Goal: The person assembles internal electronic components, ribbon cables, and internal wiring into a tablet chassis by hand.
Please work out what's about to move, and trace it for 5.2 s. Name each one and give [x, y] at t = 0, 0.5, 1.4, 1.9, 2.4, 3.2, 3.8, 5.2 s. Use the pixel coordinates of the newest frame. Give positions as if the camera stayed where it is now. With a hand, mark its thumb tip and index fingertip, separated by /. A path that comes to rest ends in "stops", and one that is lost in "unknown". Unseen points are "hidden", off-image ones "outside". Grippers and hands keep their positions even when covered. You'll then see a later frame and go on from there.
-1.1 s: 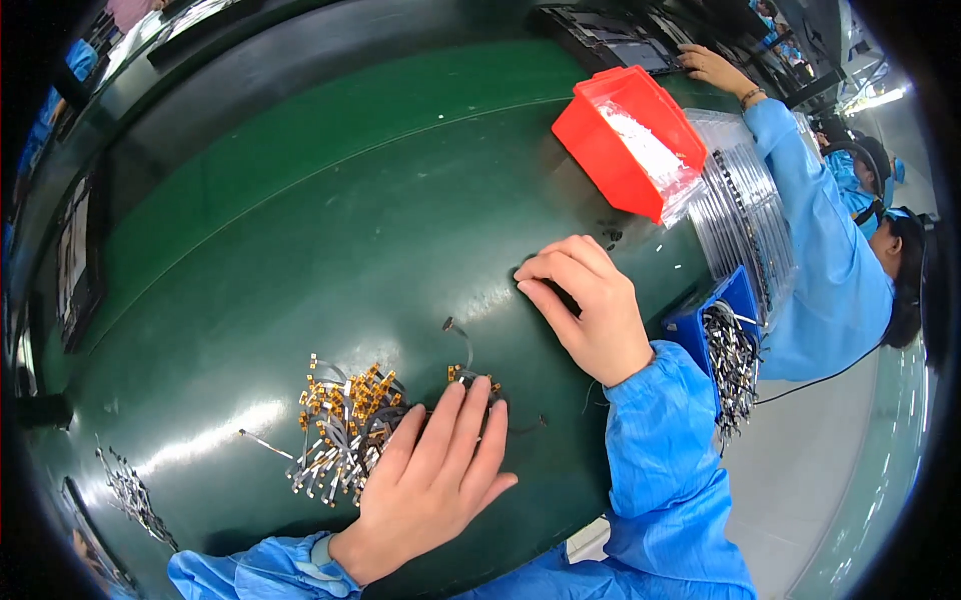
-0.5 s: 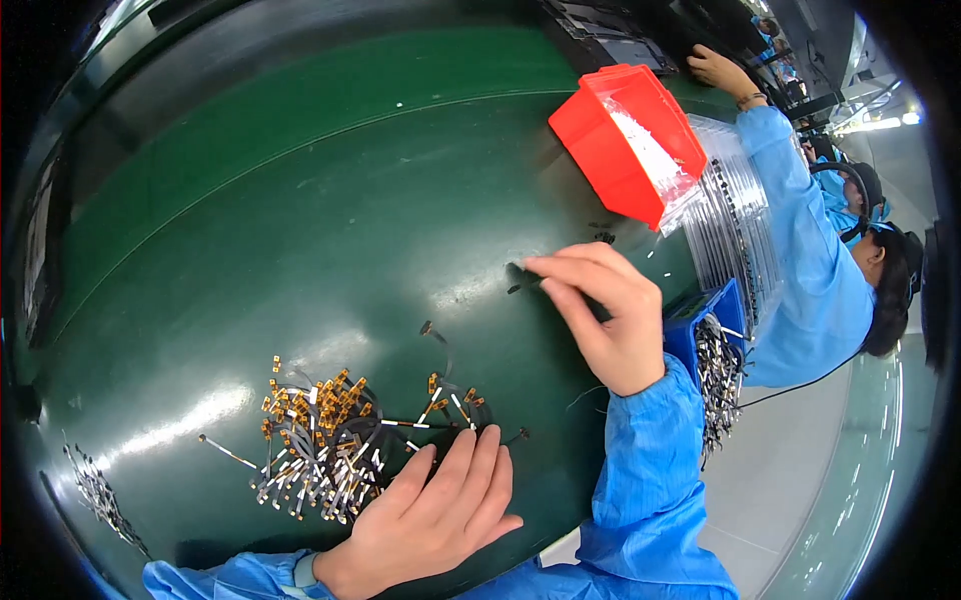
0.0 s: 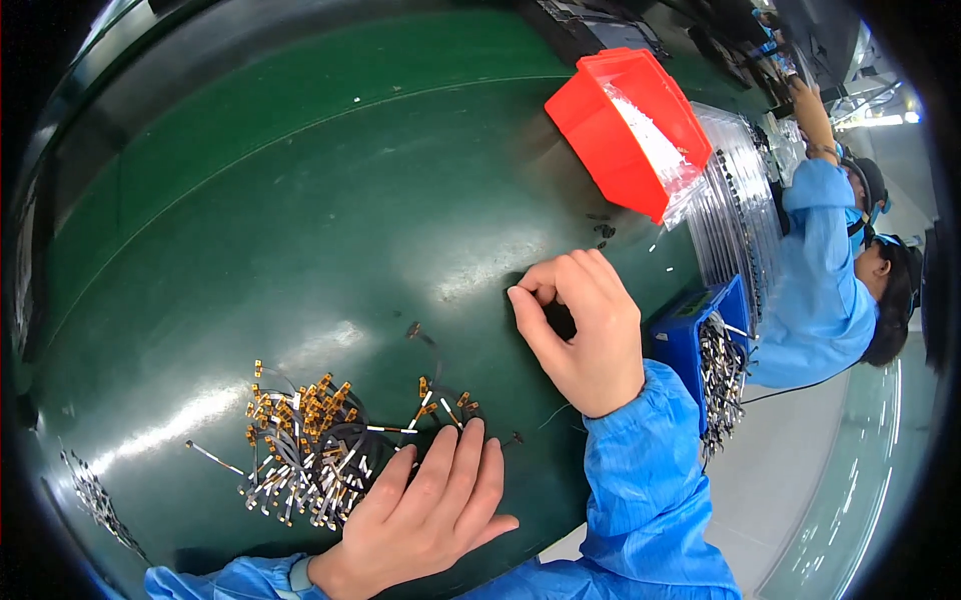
small black rubber cap: hidden [524, 293] [476, 389] hidden hidden [478, 393] [478, 393] hidden
left hand: [509, 512]/[478, 450] [511, 512]/[486, 450] [511, 510]/[489, 453] [510, 510]/[487, 456] [505, 512]/[483, 455] [487, 507]/[477, 452] [491, 508]/[478, 454] [509, 510]/[485, 458]
right hand: [531, 292]/[532, 287] [542, 303]/[538, 286] [512, 399]/[489, 381] [517, 419]/[486, 391] [497, 426]/[484, 390] [592, 320]/[590, 298] [524, 362]/[526, 348] [512, 429]/[503, 415]

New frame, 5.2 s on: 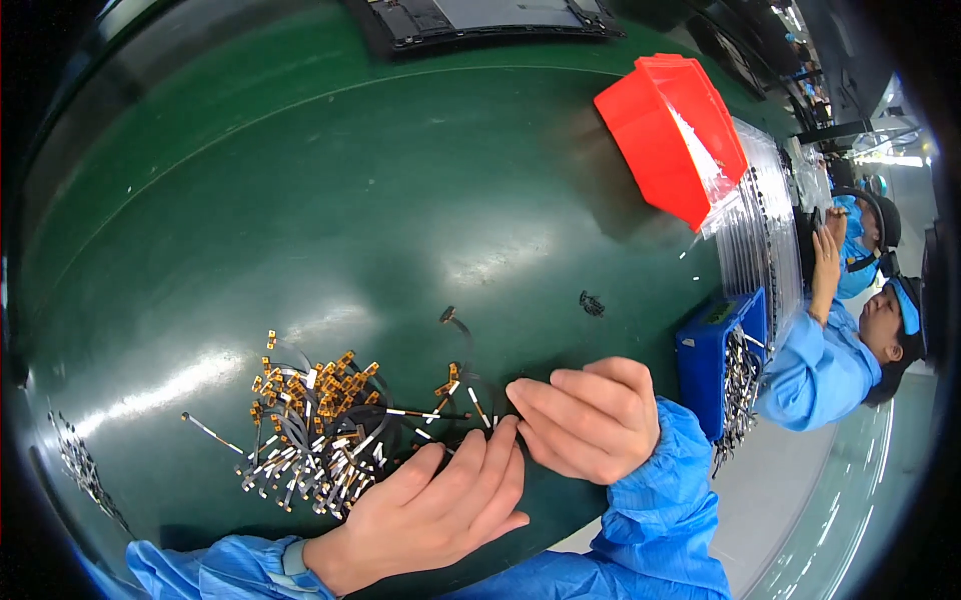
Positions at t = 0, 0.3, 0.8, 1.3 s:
left hand: [520, 507]/[501, 451] [516, 507]/[497, 455] [517, 505]/[500, 455] [490, 479]/[449, 395]
right hand: [533, 422]/[526, 407] [522, 434]/[526, 408] [555, 386]/[555, 365] [576, 314]/[583, 299]

